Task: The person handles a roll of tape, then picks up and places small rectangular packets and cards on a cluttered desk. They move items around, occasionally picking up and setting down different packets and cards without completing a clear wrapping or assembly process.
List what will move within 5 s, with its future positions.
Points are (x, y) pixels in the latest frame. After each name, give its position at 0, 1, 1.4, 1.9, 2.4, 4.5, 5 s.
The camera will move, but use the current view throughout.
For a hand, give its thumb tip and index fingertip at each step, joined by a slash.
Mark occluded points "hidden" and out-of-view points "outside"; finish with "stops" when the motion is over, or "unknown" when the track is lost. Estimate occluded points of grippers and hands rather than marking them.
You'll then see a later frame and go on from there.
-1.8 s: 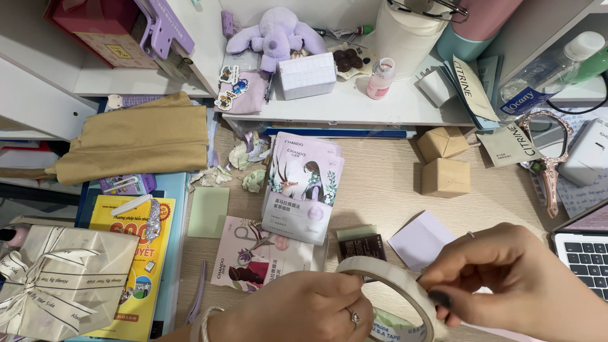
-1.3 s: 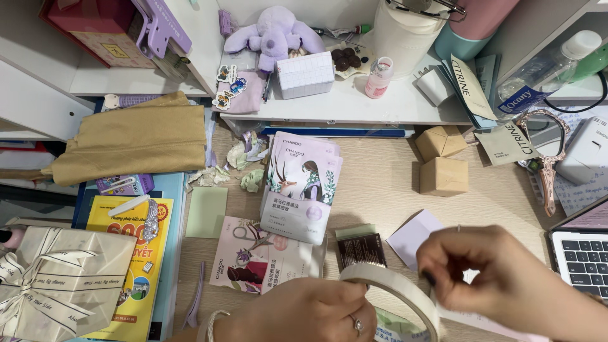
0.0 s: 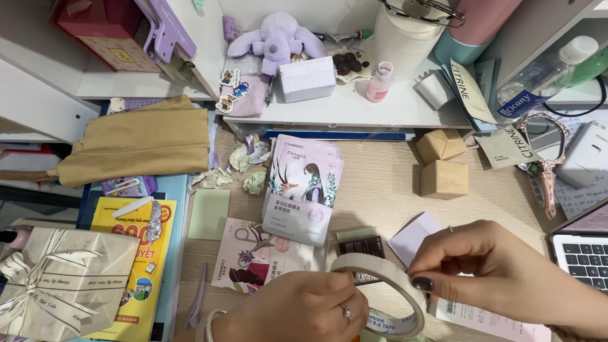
roll of clear tape: (378, 294) (367, 239) (354, 236) (380, 256) (361, 260) hidden hidden
left hand: (337, 298)/(334, 301) (388, 275)/(379, 272) (371, 253)/(378, 253) (394, 294)/(373, 277) (375, 285)/(358, 268) unknown
right hand: (438, 288)/(422, 275) (417, 260)/(403, 256) (438, 240)/(428, 253) (482, 196)/(472, 192) (432, 215)/(426, 208) outside (470, 22)/(472, 17)

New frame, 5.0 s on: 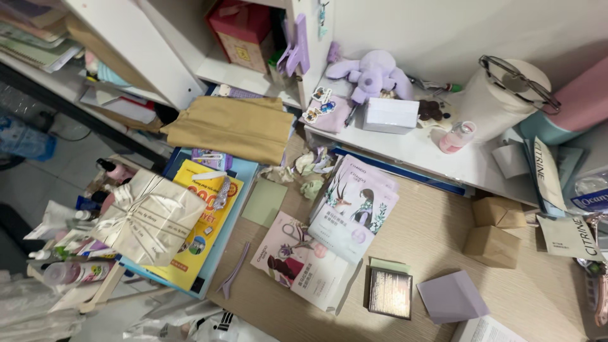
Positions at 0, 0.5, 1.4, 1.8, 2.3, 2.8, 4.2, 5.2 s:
roll of clear tape: hidden (352, 330) hidden hidden hidden hidden hidden (425, 314)
small metal scissors: (298, 238) (298, 238) (290, 242) (323, 234) (401, 214) outside (531, 133) (512, 142)
strip of clear tape: hidden hidden hidden hidden hidden (601, 186) hidden (607, 234)
lilac face mask packet: (352, 213) (352, 213) (352, 213) (358, 214) (437, 229) stops
right hand: (551, 102)/(554, 97) (564, 122)/(567, 115) (607, 126)/(604, 126) outside outside outside outside outside

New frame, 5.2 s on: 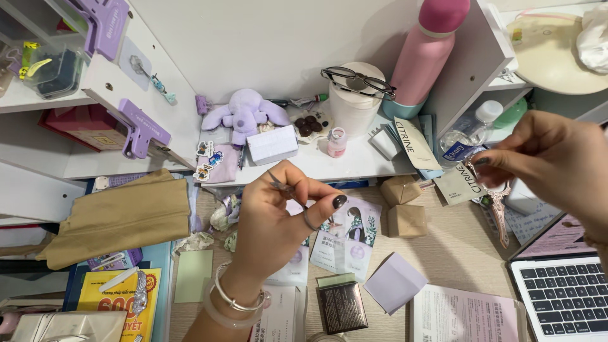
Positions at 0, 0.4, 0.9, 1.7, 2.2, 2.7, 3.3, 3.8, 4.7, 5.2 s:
small metal scissors: (290, 193) (307, 184) (316, 217) (287, 272) (290, 260) (287, 255) (334, 184) (331, 187) (322, 183) (328, 185)
strip of clear tape: (465, 185) hidden hidden (342, 190) (355, 177) (371, 190) (390, 208) hidden hidden hidden
left hand: (334, 200)/(306, 200) (332, 172)/(312, 175) (342, 212)/(321, 209) (322, 251)/(302, 252) (322, 249)/(303, 249) (321, 245)/(304, 244) (350, 181)/(339, 181) (347, 180)/(335, 182) (339, 177)/(326, 178) (349, 180)/(335, 182)
right hand: (497, 149)/(502, 159) (456, 188)/(460, 185) (456, 248)/(468, 248) (346, 187)/(344, 186) (357, 188)/(363, 168) (367, 176)/(365, 171) (386, 175)/(384, 192) (400, 191)/(391, 175) (453, 222)/(443, 209) (467, 232)/(464, 218)

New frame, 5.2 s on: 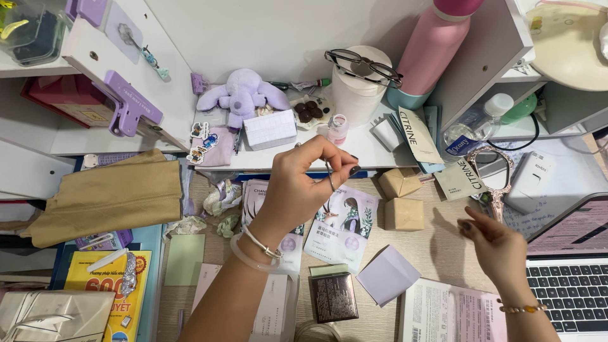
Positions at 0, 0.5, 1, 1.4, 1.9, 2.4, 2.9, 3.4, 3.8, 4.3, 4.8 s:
small metal scissors: (329, 174) (348, 196) (335, 169) (341, 159) (334, 145) (326, 173) (324, 175) (321, 184) (328, 183) (339, 179) (337, 178)
left hand: (351, 169)/(336, 170) (364, 184)/(354, 178) (351, 162)/(347, 155) (339, 161)/(338, 156) (340, 152)/(330, 144) (333, 188)/(307, 191) (329, 191)/(312, 192) (322, 205)/(297, 198) (327, 202)/(305, 198) (343, 195)/(320, 193) (342, 191)/(328, 191)
right hand: (467, 229)/(466, 214) (465, 234)/(462, 222) (364, 192)/(356, 185) (349, 188)/(343, 194) (346, 185)/(341, 192) (346, 186)/(342, 191) (347, 191)/(344, 195) (361, 170)/(357, 175) (355, 162)/(354, 178) (362, 185)/(359, 186) (363, 185)/(360, 186)

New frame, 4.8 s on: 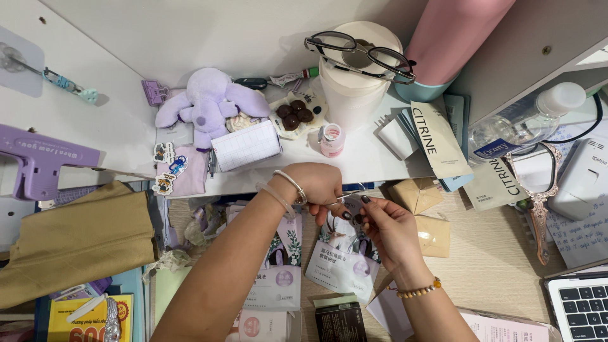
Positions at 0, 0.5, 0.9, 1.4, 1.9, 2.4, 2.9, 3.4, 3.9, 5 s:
small metal scissors: (336, 200) (325, 210) (272, 190) (292, 180) (294, 176) (295, 207) (293, 203) (271, 231) hidden (282, 187)
strip of clear tape: (356, 198) (350, 207) (311, 196) (312, 189) (313, 195) (314, 199) (312, 203) (292, 230) (285, 231) (294, 201)
blue face mask packet: hidden hidden hidden hidden hidden hidden hidden hidden (258, 239) (259, 253)
left hand: (344, 218)/(326, 217) (320, 231)/(299, 229) (284, 202)/(283, 207) (304, 188)/(298, 189) (307, 195)/(287, 198) (305, 231)/(278, 233) (295, 223)/(282, 223) (284, 238)/(281, 204) (260, 245)/(254, 219) (279, 191)/(282, 173)
right hand: (370, 203)/(366, 204) (360, 219)/(357, 217) (320, 201)/(316, 202) (319, 187)/(316, 191) (320, 203)/(319, 197) (324, 210)/(321, 208) (320, 213)/(316, 212) (300, 232)/(295, 225) (293, 229)/(287, 221) (302, 214)/(299, 215)

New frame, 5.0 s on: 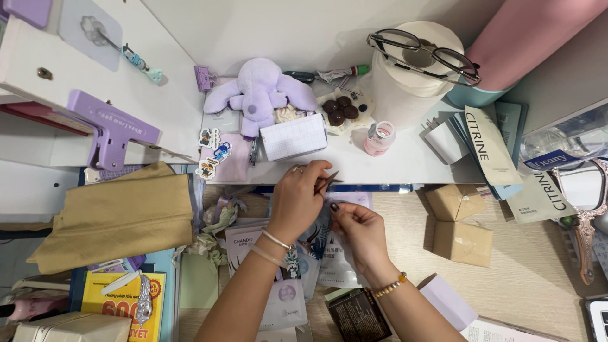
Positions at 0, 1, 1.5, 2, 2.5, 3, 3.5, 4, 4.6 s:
small metal scissors: (325, 181) (317, 208) (313, 207) (313, 244) (380, 268) (370, 260) (408, 261) (412, 258) (417, 251)
strip of clear tape: (331, 198) (331, 199) (330, 199) (378, 245) (398, 248) (434, 289) (428, 260) stops
left hand: (321, 185)/(327, 168) (328, 232)/(297, 235) (320, 228)/(299, 233) (316, 268)/(290, 262) (390, 282)/(392, 258) (387, 280)/(384, 263) (409, 304)/(369, 273) (412, 302)/(375, 269) (402, 286)/(372, 264)
right hand: (338, 211)/(334, 211) (338, 208)/(334, 208) (336, 211)/(332, 211) (393, 235)/(388, 226) (419, 233)/(415, 226) (463, 290)/(458, 280) (454, 255)/(447, 247) (455, 250)/(447, 241) (452, 245)/(443, 236)

